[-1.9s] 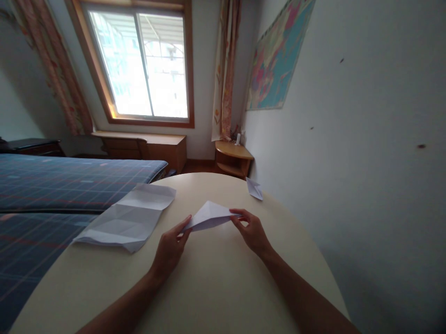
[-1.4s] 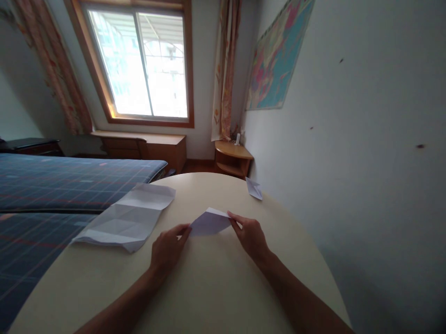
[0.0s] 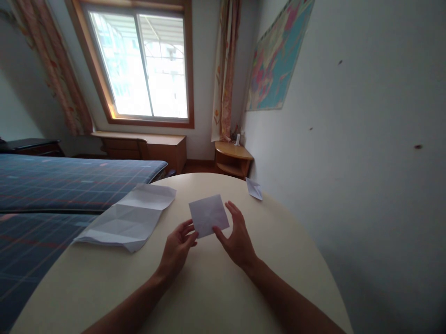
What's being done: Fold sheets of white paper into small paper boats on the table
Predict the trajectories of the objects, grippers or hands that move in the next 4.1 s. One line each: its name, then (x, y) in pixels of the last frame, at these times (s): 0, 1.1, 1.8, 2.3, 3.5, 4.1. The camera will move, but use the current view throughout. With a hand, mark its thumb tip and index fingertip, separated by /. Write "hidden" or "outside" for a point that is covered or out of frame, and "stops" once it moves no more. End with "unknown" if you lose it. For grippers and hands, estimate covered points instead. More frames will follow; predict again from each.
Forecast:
white folded origami paper: (208, 215) (211, 239) (211, 241) (216, 242) (212, 236) (213, 246)
left hand: (200, 230)/(195, 220) (206, 252)/(211, 238) (208, 257)/(212, 239) (208, 257)/(215, 239) (199, 244)/(204, 243) (197, 239)/(201, 237)
right hand: (217, 227)/(226, 204) (211, 244)/(204, 227) (211, 250)/(210, 229) (216, 239)/(219, 219) (212, 249)/(205, 242) (222, 231)/(216, 225)

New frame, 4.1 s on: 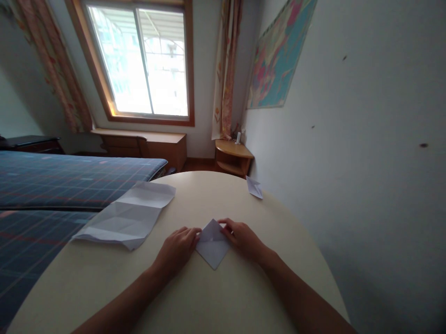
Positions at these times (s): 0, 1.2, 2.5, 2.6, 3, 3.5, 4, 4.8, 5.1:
white folded origami paper: (213, 244) (208, 243) (211, 243) (210, 244) (214, 239) (214, 239) (214, 238) (218, 236) (214, 238)
left hand: (196, 237)/(200, 235) (195, 241)/(208, 234) (197, 246)/(211, 239) (196, 246)/(211, 239) (197, 247)/(215, 237) (202, 246)/(210, 244) (197, 248)/(198, 255) (200, 252)/(214, 241) (201, 252)/(214, 241)
right hand: (222, 229)/(215, 223) (202, 254)/(205, 229) (201, 254)/(206, 224) (201, 258)/(208, 227) (207, 260)/(210, 230) unknown

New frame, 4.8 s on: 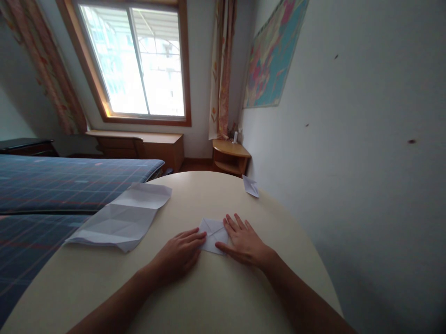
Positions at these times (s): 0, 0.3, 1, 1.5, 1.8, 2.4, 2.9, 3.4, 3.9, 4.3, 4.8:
white folded origami paper: (214, 236) (210, 238) (211, 240) (214, 241) (211, 240) (210, 236) (208, 225) (204, 233) (208, 230) (207, 233) (205, 244)
left hand: (195, 252)/(210, 241) (197, 252)/(210, 241) (197, 256)/(212, 253) (198, 256)/(210, 242) (198, 255)/(207, 234) (198, 259)/(205, 232) (191, 239)/(199, 235) (189, 231)/(192, 228) (190, 229)/(191, 226) (188, 226)/(193, 224) (186, 231)/(195, 228)
right hand: (216, 243)/(223, 219) (207, 253)/(209, 228) (201, 248)/(201, 226) (221, 240)/(223, 222) (231, 241)/(219, 225) (225, 228)/(216, 224) (222, 223)/(219, 225) (218, 224)/(218, 225) (221, 220)/(221, 219) (222, 222)/(215, 219) (216, 228)/(211, 225)

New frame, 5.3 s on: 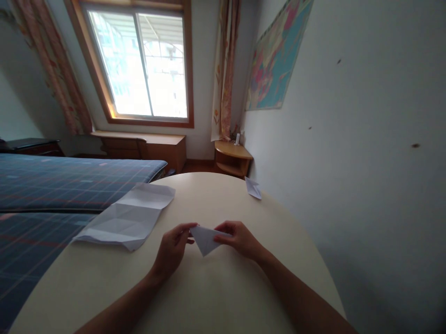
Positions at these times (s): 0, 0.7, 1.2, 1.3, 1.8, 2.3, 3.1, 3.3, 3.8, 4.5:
white folded origami paper: (207, 239) (208, 239) (206, 231) (206, 231) (205, 228) (202, 225) (199, 224) (196, 221) (193, 220) (207, 232)
left hand: (190, 228)/(196, 226) (200, 234)/(196, 224) (199, 230)/(199, 227) (198, 229)/(199, 225) (200, 230)/(198, 224) (199, 229)/(192, 234) (200, 229)/(199, 231) (196, 226)/(194, 228) (195, 224)/(193, 225) (206, 237)/(207, 238)
right hand: (213, 238)/(212, 233) (213, 231)/(213, 233) (209, 232)/(214, 234) (208, 233)/(214, 235) (209, 228)/(210, 233) (209, 228)/(207, 230) (211, 227)/(210, 231) (213, 225)/(211, 228) (214, 228)/(211, 222) (214, 229)/(212, 231)

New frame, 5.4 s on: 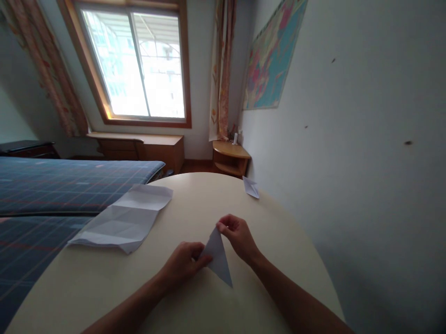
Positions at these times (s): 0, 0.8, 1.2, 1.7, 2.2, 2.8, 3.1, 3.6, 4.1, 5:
white folded origami paper: (217, 255) (205, 227) (206, 227) (208, 220) (197, 229) (201, 230) (201, 232) (203, 234) (202, 230) (204, 231)
left hand: (210, 257)/(205, 266) (198, 232)/(199, 233) (199, 233)/(198, 238) (197, 232)/(195, 228) (201, 235)/(199, 226) (201, 237)/(201, 223) (198, 235)/(200, 222) (191, 230)/(198, 219) (189, 230)/(197, 222) (199, 236)/(194, 220)
right hand: (216, 224)/(218, 228) (211, 229)/(213, 231) (213, 226)/(215, 229) (216, 225)/(216, 227) (201, 241)/(199, 236) (200, 243)/(203, 228) (203, 242)/(206, 223) (208, 232)/(204, 219) (212, 227)/(204, 223) (205, 240)/(211, 214)

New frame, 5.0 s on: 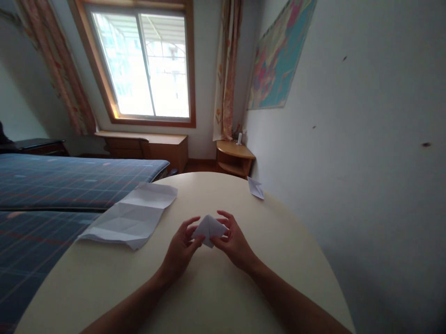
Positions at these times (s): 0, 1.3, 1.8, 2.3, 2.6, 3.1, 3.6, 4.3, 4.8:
white folded origami paper: (210, 230) (212, 230) (213, 227) (214, 229) (216, 233) (216, 233) (217, 237) (220, 248) (220, 249)
left hand: (205, 236)/(200, 219) (208, 237)/(205, 232) (211, 241)/(205, 238) (211, 239)/(209, 239) (209, 239)/(209, 241) (209, 242)/(210, 242) (209, 243)/(207, 248) (212, 242)/(215, 246) (210, 242)/(215, 248)
right hand: (211, 239)/(217, 214) (210, 238)/(212, 226) (209, 234)/(214, 228) (220, 222)/(215, 223) (219, 223)/(216, 219) (221, 222)/(217, 220) (219, 226)/(220, 224) (214, 236)/(213, 236) (216, 234)/(214, 238)

